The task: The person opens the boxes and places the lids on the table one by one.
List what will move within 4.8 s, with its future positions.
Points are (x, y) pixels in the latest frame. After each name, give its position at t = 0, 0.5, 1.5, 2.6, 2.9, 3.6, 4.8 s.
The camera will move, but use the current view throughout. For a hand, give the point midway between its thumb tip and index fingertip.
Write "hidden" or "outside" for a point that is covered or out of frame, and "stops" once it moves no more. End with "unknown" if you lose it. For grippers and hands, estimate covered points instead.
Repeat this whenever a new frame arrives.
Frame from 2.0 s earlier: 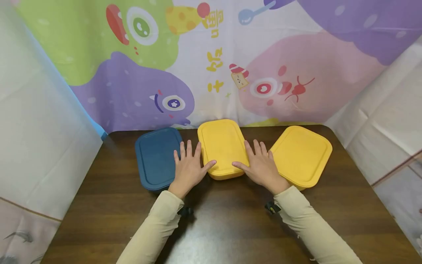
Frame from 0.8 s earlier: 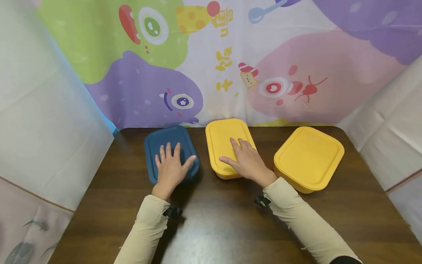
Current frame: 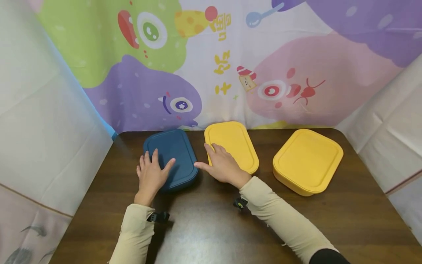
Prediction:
dark blue box lid: (170, 158) (170, 158) (169, 159) (170, 159) (170, 160) (166, 163) (158, 166)
dark blue plastic box: (171, 163) (171, 163) (171, 164) (171, 165) (171, 165) (167, 167) (159, 170)
left hand: (166, 153) (158, 155) (151, 161) (150, 164) (149, 163) (145, 164) (136, 167)
right hand: (199, 152) (190, 156) (186, 161) (190, 161) (190, 162) (187, 168) (177, 174)

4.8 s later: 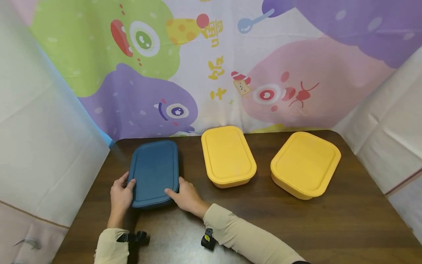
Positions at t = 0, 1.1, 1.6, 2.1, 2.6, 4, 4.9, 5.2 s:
left hand: (132, 174) (132, 174) (134, 172) (146, 170) (161, 174) (168, 197) stops

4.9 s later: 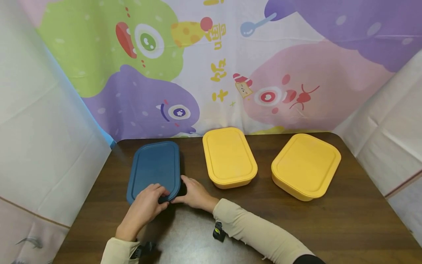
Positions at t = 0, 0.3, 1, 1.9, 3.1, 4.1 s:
dark blue box lid: (155, 170) (155, 170) (154, 170) (153, 167) (148, 162) (142, 158)
left hand: (169, 197) (169, 197) (168, 195) (167, 186) (155, 177) (140, 173)

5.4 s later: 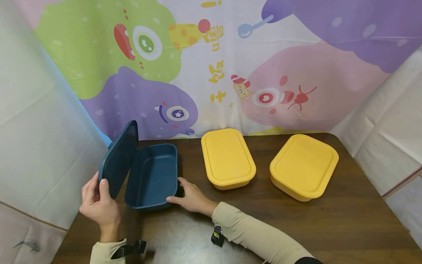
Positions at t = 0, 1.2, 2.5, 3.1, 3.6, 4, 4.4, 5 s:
dark blue box lid: (119, 158) (108, 164) (109, 170) (109, 169) (110, 170) stops
left hand: (105, 173) (88, 177) (90, 180) (91, 181) (91, 183) (89, 187) (93, 189) (91, 194)

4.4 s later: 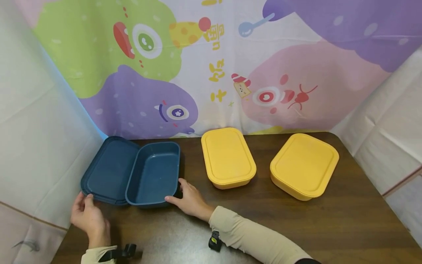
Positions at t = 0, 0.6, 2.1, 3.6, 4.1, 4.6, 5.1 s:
dark blue box lid: (110, 170) (112, 172) (113, 179) stops
left hand: (92, 189) (91, 194) (96, 205) (98, 195) (109, 180) (126, 167) (151, 158)
right hand: (173, 185) (173, 183) (173, 182) (175, 183) (174, 179) (176, 172) (188, 164)

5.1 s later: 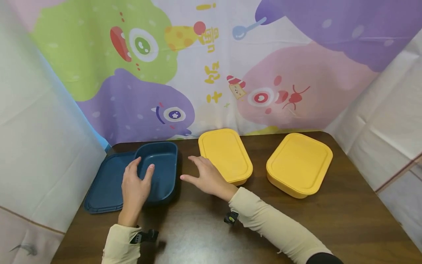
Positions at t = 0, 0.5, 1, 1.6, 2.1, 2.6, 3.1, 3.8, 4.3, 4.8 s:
left hand: (149, 159) (169, 158) (188, 157) (200, 160) (203, 164) (205, 167) (206, 167) (207, 166) (210, 167) (211, 168)
right hand: (185, 165) (194, 158) (204, 156) (220, 153) (233, 153) (242, 156) (246, 158) unknown

